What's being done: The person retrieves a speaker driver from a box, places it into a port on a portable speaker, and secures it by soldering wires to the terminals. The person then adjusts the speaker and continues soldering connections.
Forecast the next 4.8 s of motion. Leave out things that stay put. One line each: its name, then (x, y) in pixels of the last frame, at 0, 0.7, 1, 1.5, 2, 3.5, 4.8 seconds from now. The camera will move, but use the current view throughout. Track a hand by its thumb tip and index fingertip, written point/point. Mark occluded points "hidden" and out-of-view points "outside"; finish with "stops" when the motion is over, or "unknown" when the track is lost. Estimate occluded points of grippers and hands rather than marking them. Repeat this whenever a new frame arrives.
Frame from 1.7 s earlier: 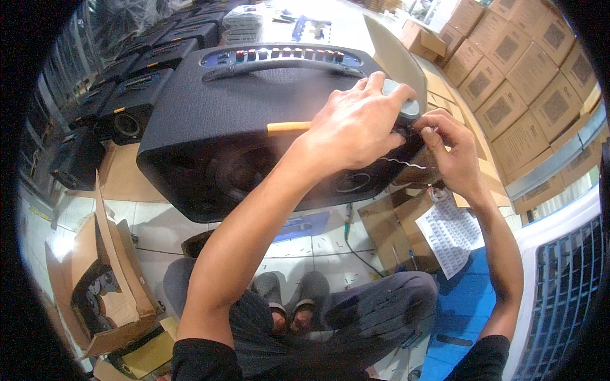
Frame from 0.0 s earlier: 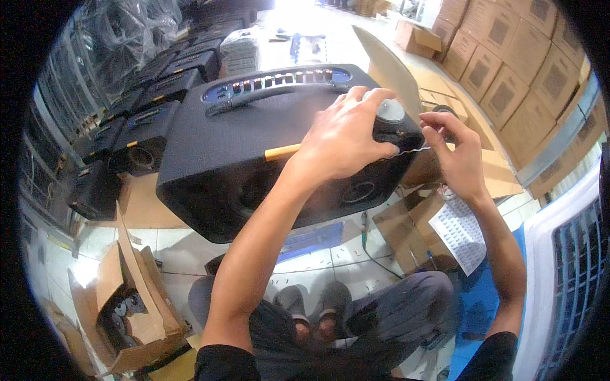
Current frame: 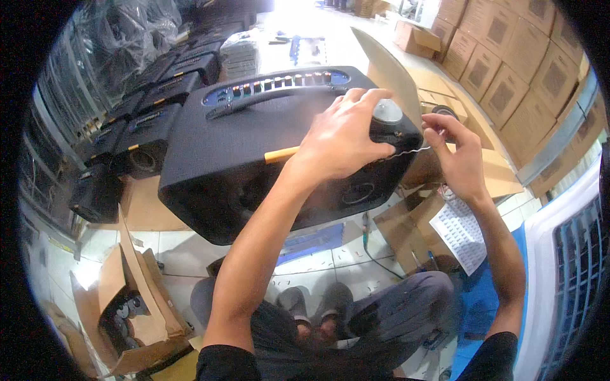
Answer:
small round speaker driver with silver magnet: (386, 115) (371, 108) (369, 106) (372, 107) (377, 109) stops
twisted black and white speaker wire: (410, 151) (399, 149) (397, 145) (395, 148) (407, 156) (414, 158) (400, 157)
left hand: (384, 146)/(384, 96) (385, 134)/(348, 86) (383, 124)/(352, 86) (372, 127)/(373, 95) (393, 172)/(398, 161) (402, 150)/(391, 152) (386, 122)/(369, 88)
right hand: (424, 135)/(424, 118) (426, 140)/(423, 132) (426, 125)/(423, 122) (419, 129)/(416, 126) (419, 143)/(415, 136) (416, 130)/(414, 121) (407, 135)/(406, 130)

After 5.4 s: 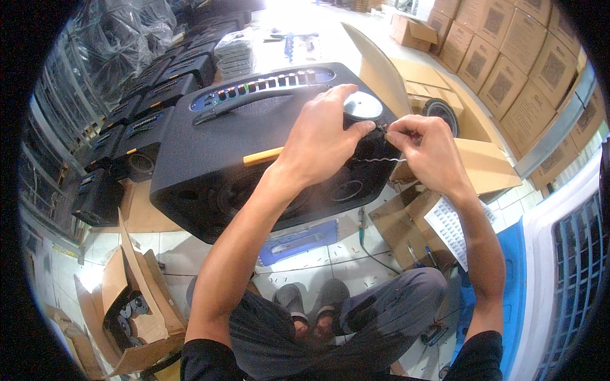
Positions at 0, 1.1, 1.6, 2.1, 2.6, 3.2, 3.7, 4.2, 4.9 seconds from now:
left hand: (369, 124)/(351, 86) (374, 132)/(378, 109) (372, 131)/(378, 107) (372, 130)/(377, 107) (372, 128)/(377, 106) (375, 128)/(377, 105) (376, 127)/(377, 106) (373, 127)/(373, 105) (379, 123)/(348, 83)
right hand: (393, 137)/(391, 134) (391, 137)/(389, 142) (395, 129)/(392, 122) (394, 133)/(394, 125) (395, 134)/(394, 125) (391, 134)/(393, 130) (390, 132)/(392, 127) (391, 131)/(390, 125) (387, 136)/(386, 127)

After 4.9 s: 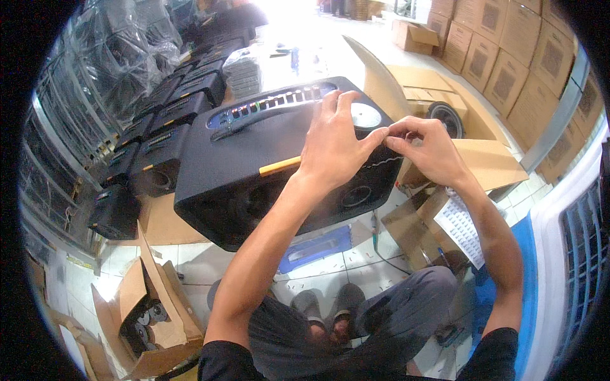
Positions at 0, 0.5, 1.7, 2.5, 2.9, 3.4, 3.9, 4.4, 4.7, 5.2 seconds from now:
small round speaker driver with silver magnet: (365, 119) (359, 120) (361, 120) (372, 127) (376, 119) (381, 116) (379, 116) (379, 118) (379, 120) (390, 125)
twisted black and white speaker wire: (384, 162) (388, 156) (375, 148) (367, 157) (383, 152) (381, 148) (384, 150) (385, 150) (387, 151) (405, 136)
left hand: (380, 131)/(349, 96) (368, 131)/(350, 96) (372, 131)/(348, 95) (373, 143)/(377, 104) (377, 139)/(378, 99) (378, 128)/(370, 100) (376, 127)/(369, 101) (376, 125)/(369, 102) (382, 133)/(386, 103) (394, 142)/(385, 110)
right hand: (388, 143)/(388, 134) (410, 151)/(406, 149) (400, 131)/(396, 131) (406, 139)/(400, 136) (403, 134)/(401, 131) (408, 123)/(402, 117) (403, 120)/(399, 116) (399, 118)/(399, 124) stops

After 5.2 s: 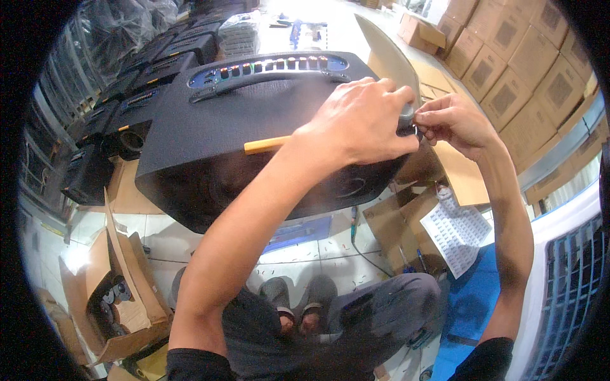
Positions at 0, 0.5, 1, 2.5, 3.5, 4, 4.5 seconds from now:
right hand: (415, 115)/(414, 122) (416, 119)/(420, 129) (422, 121)/(418, 129) (427, 137)/(429, 128) (436, 136)/(435, 120) (439, 143)/(427, 123) (442, 138)/(429, 116)

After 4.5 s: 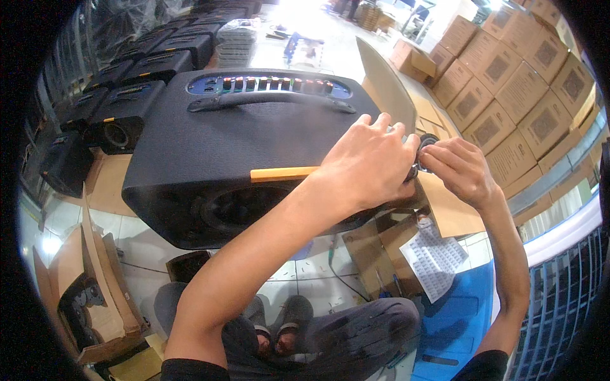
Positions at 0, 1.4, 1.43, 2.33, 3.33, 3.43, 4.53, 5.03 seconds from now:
small round speaker driver with silver magnet: (408, 156) (409, 160) (409, 160) (404, 156) (393, 158) (388, 157) (397, 120) hidden
left hand: (403, 183)/(402, 142) (401, 188)/(401, 148) (401, 188)/(401, 148) (400, 181)/(401, 141) (399, 180)/(402, 131) (402, 180)/(405, 130) (141, 297)/(143, 292) (185, 322)/(185, 320)
right hand: (435, 176)/(426, 155) (424, 173)/(425, 175) (424, 172)/(425, 175) (425, 153)/(425, 172) (438, 149)/(432, 174) (448, 156)/(439, 180) (410, 285)/(403, 285) (403, 279)/(397, 282)

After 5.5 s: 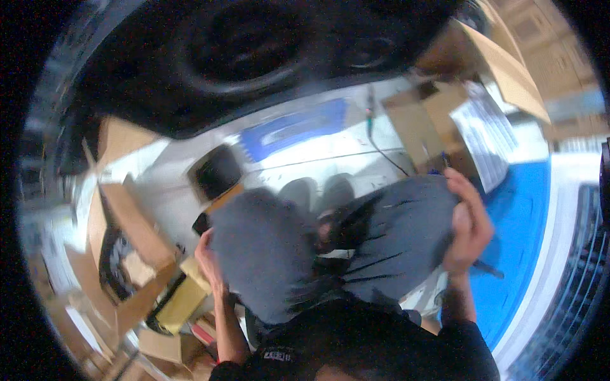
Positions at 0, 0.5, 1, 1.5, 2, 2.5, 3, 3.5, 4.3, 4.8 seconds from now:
left hand: (216, 233)/(218, 230) (226, 224)/(228, 222) (233, 232)/(233, 228) (259, 241)/(256, 235) (290, 246)/(288, 238) (298, 237)/(294, 226) (292, 255)/(289, 252) (293, 256)/(290, 254) (247, 246)/(246, 239) (216, 238)/(214, 229)
right hand: (459, 205)/(452, 186) (361, 281)/(368, 256) (379, 212)/(377, 212) (402, 250)/(403, 247) (384, 250)/(385, 248) (382, 264)/(384, 262) (377, 256)/(379, 253) (385, 253)/(387, 251) (410, 251)/(410, 249) (412, 242)/(412, 240)

